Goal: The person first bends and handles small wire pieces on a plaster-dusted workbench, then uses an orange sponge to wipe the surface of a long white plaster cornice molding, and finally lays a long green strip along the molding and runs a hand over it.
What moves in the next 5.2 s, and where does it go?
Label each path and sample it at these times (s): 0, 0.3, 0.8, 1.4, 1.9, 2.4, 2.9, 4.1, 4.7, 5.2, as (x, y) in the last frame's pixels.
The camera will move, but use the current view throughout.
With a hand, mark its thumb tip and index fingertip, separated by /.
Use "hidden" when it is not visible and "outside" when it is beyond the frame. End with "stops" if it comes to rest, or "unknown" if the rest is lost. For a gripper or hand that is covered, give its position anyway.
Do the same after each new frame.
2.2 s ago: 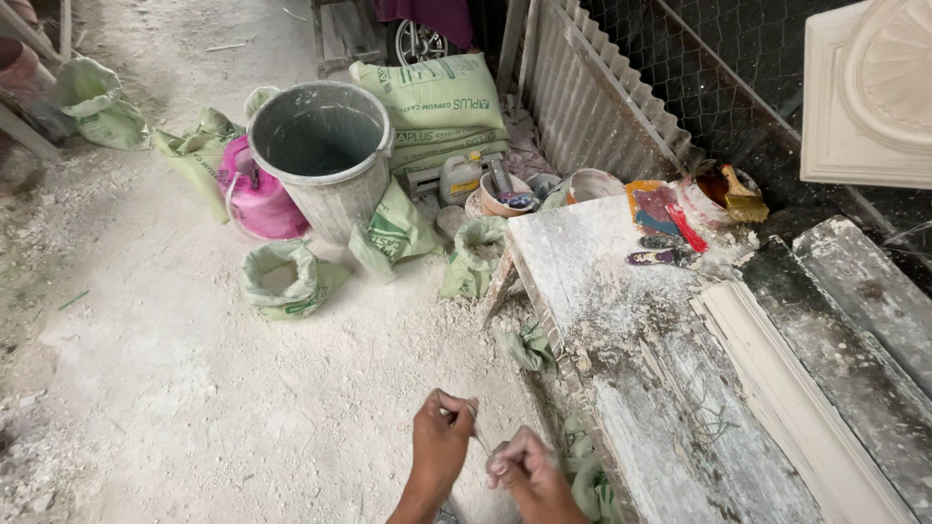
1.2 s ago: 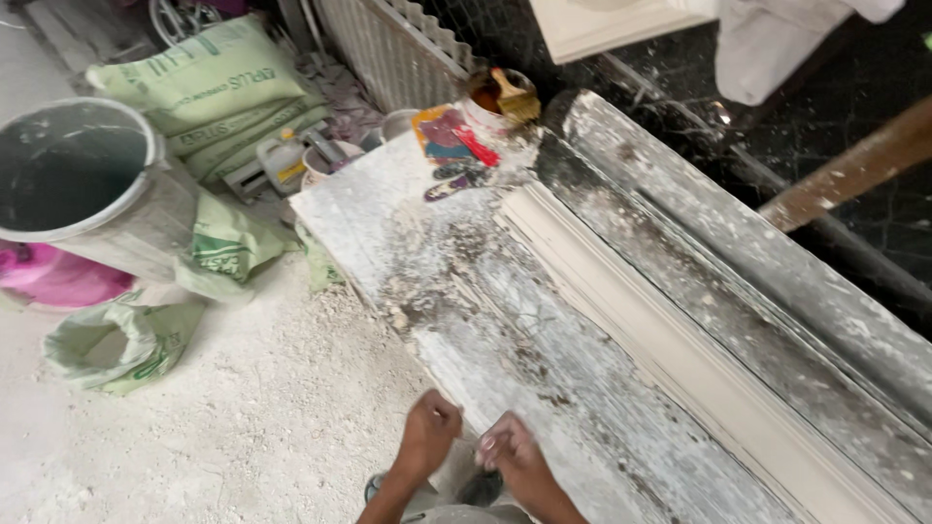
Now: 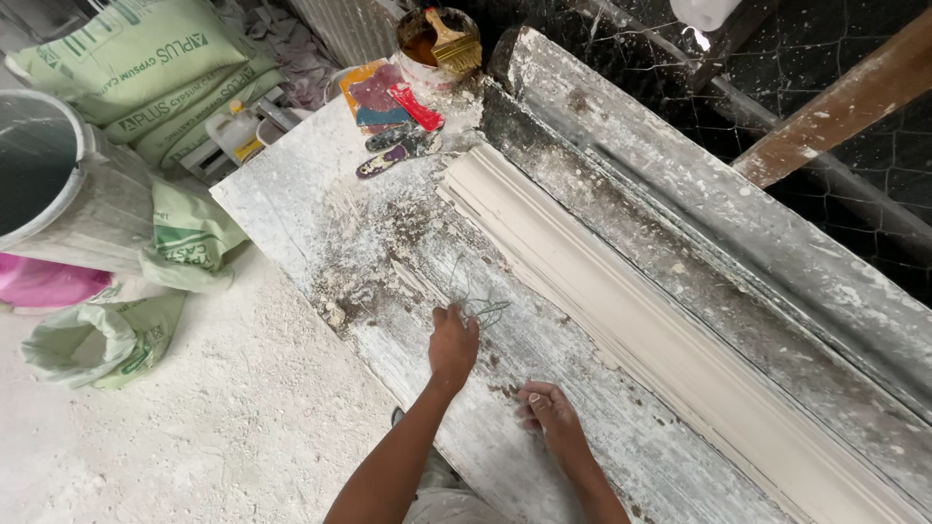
bunch of bent wire loops: (475, 301) (481, 306) (474, 283) (448, 407) (449, 490) outside hidden hidden hidden hidden
purple-handled putty knife: (395, 157) (395, 157) (395, 157) (395, 157) (395, 157) (395, 157) (395, 157) (395, 157) (395, 157) (406, 177)
left hand: (473, 318)/(453, 307) (474, 309)/(467, 310) (458, 285)/(461, 279) (456, 381)/(460, 365) (453, 421)/(460, 407) (748, 509)/(753, 488) (788, 508)/(785, 473) (412, 431)/(412, 414) (392, 277)/(396, 263) (407, 222)/(411, 217)
right hand: (536, 395)/(525, 388) (540, 400)/(530, 394) (538, 388)/(531, 382) (467, 382)/(470, 366) (451, 463)/(459, 452) outside unknown

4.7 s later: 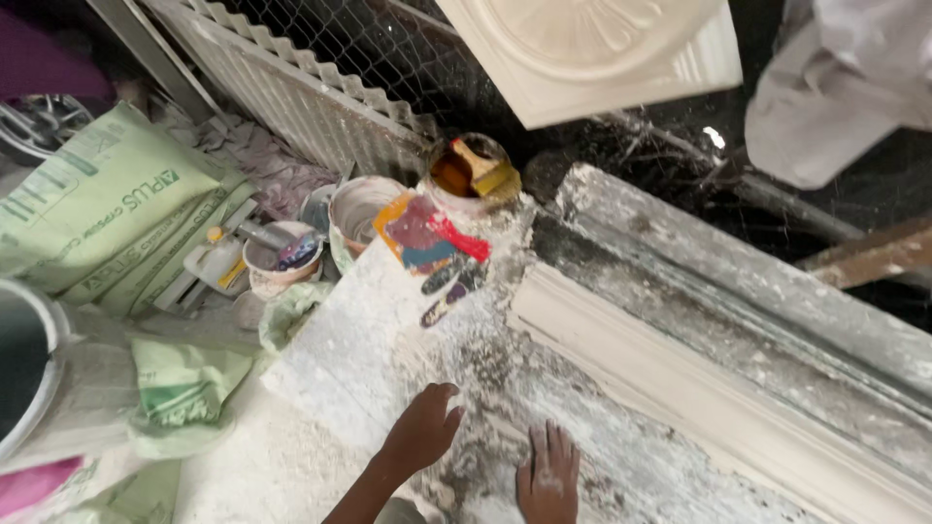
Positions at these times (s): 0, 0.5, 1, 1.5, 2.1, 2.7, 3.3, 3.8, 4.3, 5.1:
purple-handled putty knife: (449, 298) (450, 302) (407, 374) (382, 370) (428, 367) (464, 316) (488, 326) (502, 315) (500, 323) (485, 275)
left hand: (458, 410)/(452, 389) (441, 334)/(441, 325) (376, 389)/(406, 376) (341, 373)/(374, 384) (409, 394)/(427, 376) (449, 344)/(447, 325) (466, 366)/(465, 347) (500, 356)/(497, 352) (494, 370)/(494, 356) (472, 317)/(481, 296)
right hand: (527, 456)/(537, 426) (512, 500)/(542, 479) (415, 499)/(467, 513) (413, 498)/(471, 512) (446, 500)/(449, 503) (596, 465)/(599, 452) (609, 393)/(634, 370) (516, 311)/(514, 311) (516, 306)/(522, 317) (613, 448)/(618, 447)

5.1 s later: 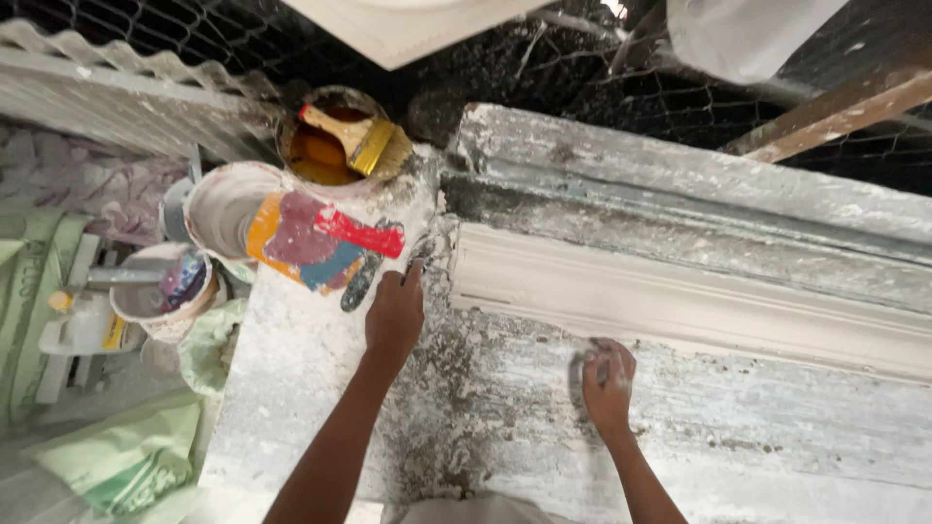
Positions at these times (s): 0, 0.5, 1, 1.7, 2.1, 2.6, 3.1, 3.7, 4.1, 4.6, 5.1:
purple-handled putty knife: (417, 261) (330, 411) (295, 372) (239, 391) (348, 340) (356, 278) (341, 266) (332, 254) (334, 264) stops
flat orange plastic scraper: (287, 239) (287, 239) (287, 239) (287, 239) (287, 239) (303, 233) (222, 350) (428, 420) (330, 373) (258, 362) (422, 334)
left hand: (418, 292)/(418, 266) (291, 439)/(322, 410) (306, 382)/(312, 369) (307, 356)/(272, 343) (329, 329)/(310, 312) (287, 213)/(291, 221) (233, 303)/(215, 291) (450, 395)/(433, 370) (341, 340)/(320, 331) (284, 322)/(280, 331) (439, 331)/(438, 327)
right hand: (591, 359)/(595, 355) (590, 427)/(602, 399) (563, 414)/(562, 392) (295, 356)/(309, 356) (414, 323)/(422, 307) (413, 294)/(410, 257) (401, 279)/(394, 246) (393, 279)/(383, 234) (461, 270)/(460, 240) (541, 366)/(541, 346) (638, 408)/(644, 387)

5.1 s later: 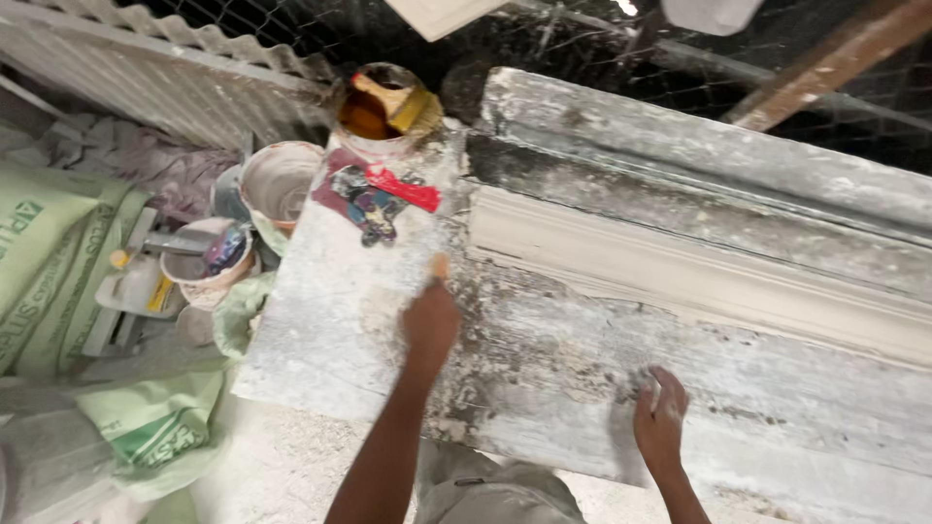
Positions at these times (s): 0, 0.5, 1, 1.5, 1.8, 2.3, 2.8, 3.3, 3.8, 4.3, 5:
flat orange plastic scraper: (438, 277) (524, 334) (607, 391) (403, 381) (459, 385) (498, 356) (484, 431) (663, 478) (725, 482) (594, 398) (599, 359)
left hand: (453, 296)/(452, 295) (428, 315)/(426, 303) (590, 377)/(583, 370) (394, 362)/(381, 350) (451, 364)/(442, 356) (501, 338)/(490, 319) (469, 416)/(474, 416) (652, 503)/(658, 503) (713, 500)/(710, 496) (571, 374)/(560, 351) (586, 340)/(580, 316)
right hand: (642, 385)/(649, 366) (705, 445)/(705, 426) (706, 438)/(702, 419) (691, 451)/(686, 433) (672, 434)/(673, 415) outside outside outside outside (798, 493)/(818, 477) (795, 482)/(829, 466)

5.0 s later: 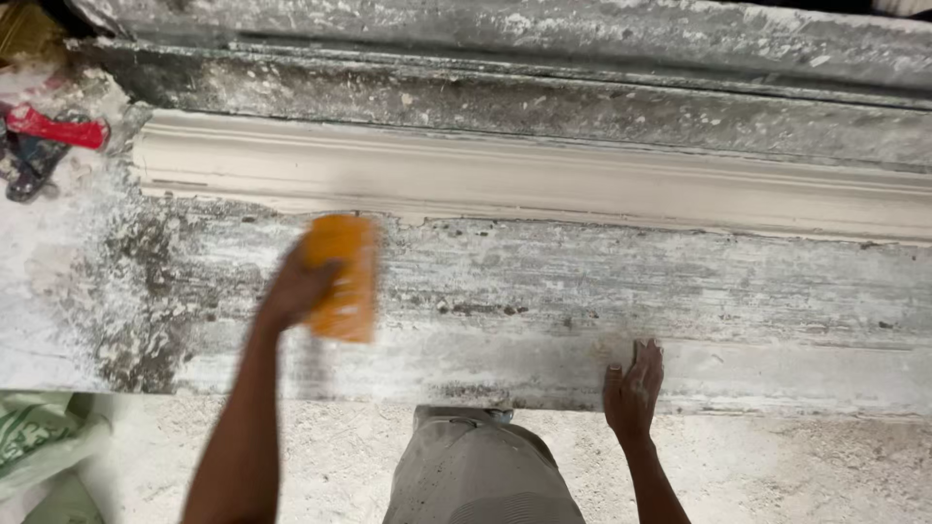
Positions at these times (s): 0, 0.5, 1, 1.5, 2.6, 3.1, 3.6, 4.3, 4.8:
flat orange plastic scraper: (342, 278) (465, 283) (603, 282) (502, 325) (657, 339) (638, 335) (652, 329) (691, 353) (691, 361)
left hand: (353, 261)/(355, 238) (465, 265)/(469, 242) (610, 264)/(613, 240) (507, 313)/(498, 292) (659, 327)/(651, 300) (637, 319)/(629, 298) (652, 313)/(639, 289) (699, 336)/(685, 313) (702, 341)/(688, 310)
right hand: (612, 364)/(648, 342) (644, 382)/(673, 363) (724, 388)/(751, 372) (763, 358)/(775, 336) (763, 420)/(742, 414) (825, 479)/(805, 465) (878, 370)/(875, 352) (898, 355)/(911, 332) (904, 357)/(914, 335)

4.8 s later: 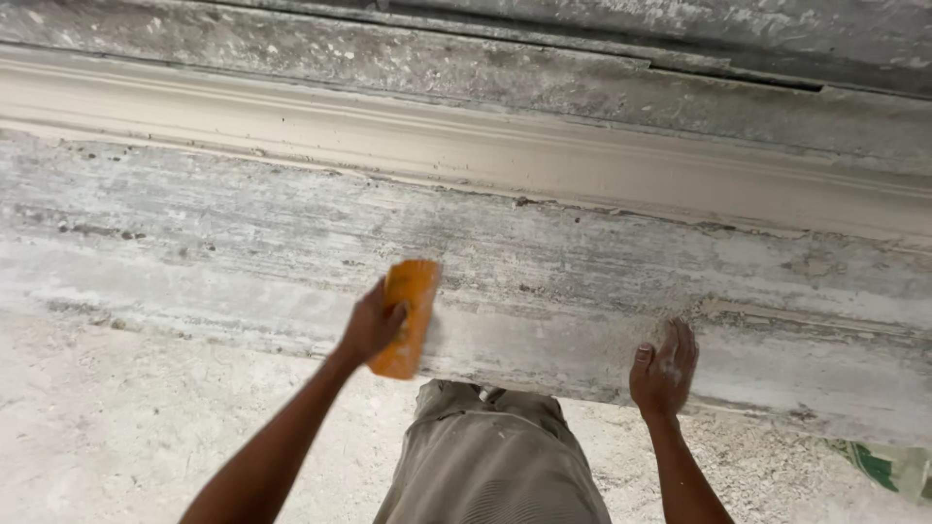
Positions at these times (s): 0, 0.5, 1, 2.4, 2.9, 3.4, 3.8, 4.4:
flat orange plastic scraper: (405, 319) (346, 266) (636, 309) (724, 324) (697, 295) (718, 260) (642, 295) (673, 270)
left hand: (419, 300)/(417, 269) (341, 254)/(340, 225) (653, 294)/(649, 262) (733, 312)/(720, 283) (686, 276)/(676, 257) (709, 278)/(709, 252) (653, 278)/(641, 256) (680, 251)/(663, 227)
right hand: (649, 341)/(672, 321) (648, 346)/(674, 324) (667, 353)/(678, 335) (823, 377)/(841, 357) (812, 379)/(834, 361) (796, 376)/(823, 360) (795, 372)/(822, 355) (831, 347)/(838, 332)

